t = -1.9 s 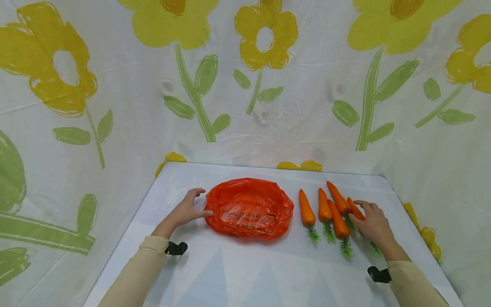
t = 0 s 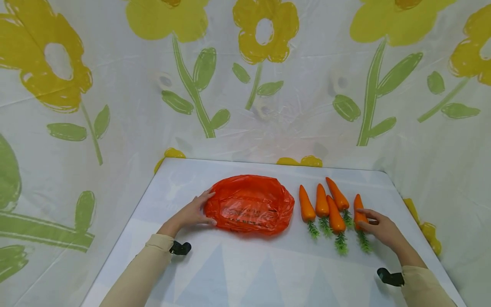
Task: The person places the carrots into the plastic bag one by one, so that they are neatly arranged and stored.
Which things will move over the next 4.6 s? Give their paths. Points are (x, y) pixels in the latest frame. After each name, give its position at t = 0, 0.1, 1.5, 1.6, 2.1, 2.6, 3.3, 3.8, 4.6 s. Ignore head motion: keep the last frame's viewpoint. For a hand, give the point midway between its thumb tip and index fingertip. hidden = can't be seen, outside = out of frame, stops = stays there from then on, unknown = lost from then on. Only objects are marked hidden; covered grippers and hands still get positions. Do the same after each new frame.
orange toy carrot: (360, 215) (360, 215) (359, 213) (358, 212) (354, 208) (347, 206) (339, 205) (330, 204) (317, 203)
right hand: (357, 217) (357, 217) (358, 213) (358, 212) (353, 209) (346, 208) (337, 207) (329, 205) (315, 204)

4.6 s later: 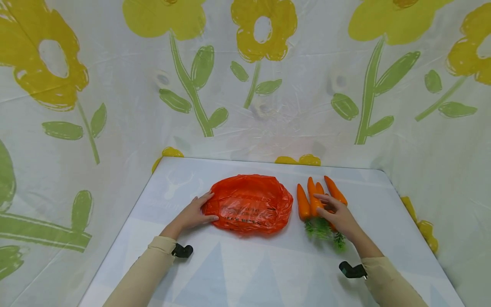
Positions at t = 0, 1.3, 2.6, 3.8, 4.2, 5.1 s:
orange toy carrot: (315, 201) (298, 198) (283, 198) (266, 204) (259, 205) (246, 205)
right hand: (314, 202) (295, 199) (281, 200) (264, 206) (257, 206) (243, 206)

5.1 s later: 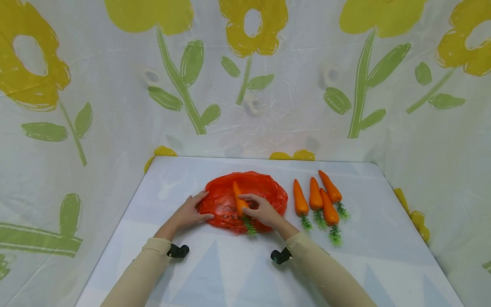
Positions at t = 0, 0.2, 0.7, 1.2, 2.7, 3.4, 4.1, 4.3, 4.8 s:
orange toy carrot: (241, 203) (238, 203) (231, 202) (225, 203) (219, 203) stops
right hand: (238, 204) (235, 204) (227, 203) (219, 204) (215, 206) (221, 203) (227, 202) (229, 203) (235, 202)

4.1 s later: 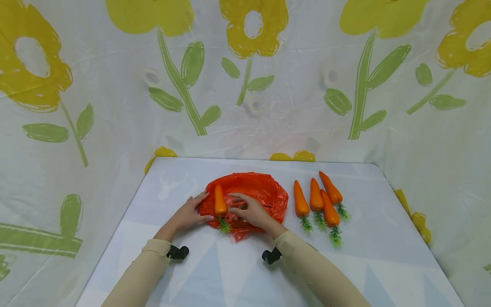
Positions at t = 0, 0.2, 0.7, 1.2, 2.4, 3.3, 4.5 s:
right hand: (227, 203) (229, 203) (235, 202) (241, 201) (256, 198) (269, 196) (289, 194)

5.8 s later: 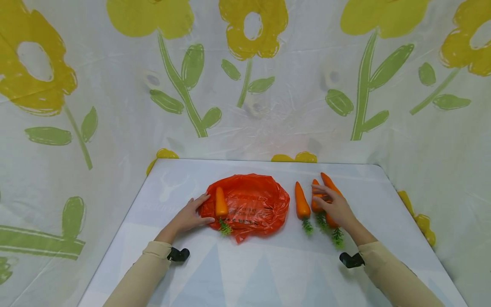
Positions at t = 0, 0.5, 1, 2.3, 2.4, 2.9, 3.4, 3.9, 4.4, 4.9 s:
orange toy carrot: (331, 186) (331, 186) (331, 186) (332, 189) (332, 189) (340, 194) (347, 198) stops
right hand: (312, 192) (323, 192) (330, 190) (331, 191) (331, 192) (339, 196) (344, 202) stops

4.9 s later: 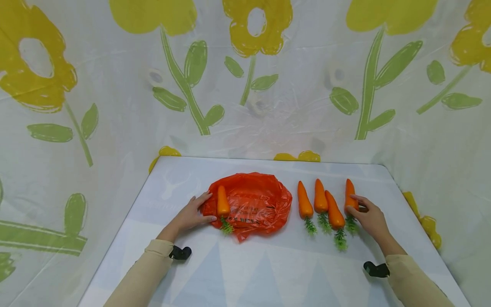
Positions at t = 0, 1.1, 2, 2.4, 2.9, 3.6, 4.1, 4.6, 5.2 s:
orange toy carrot: (351, 199) (348, 197) (346, 197) (344, 197) (339, 197) (334, 197) (328, 197) (322, 198) (314, 198)
right hand: (349, 202) (348, 200) (347, 199) (344, 199) (341, 199) (335, 199) (330, 200) (322, 201) (315, 201)

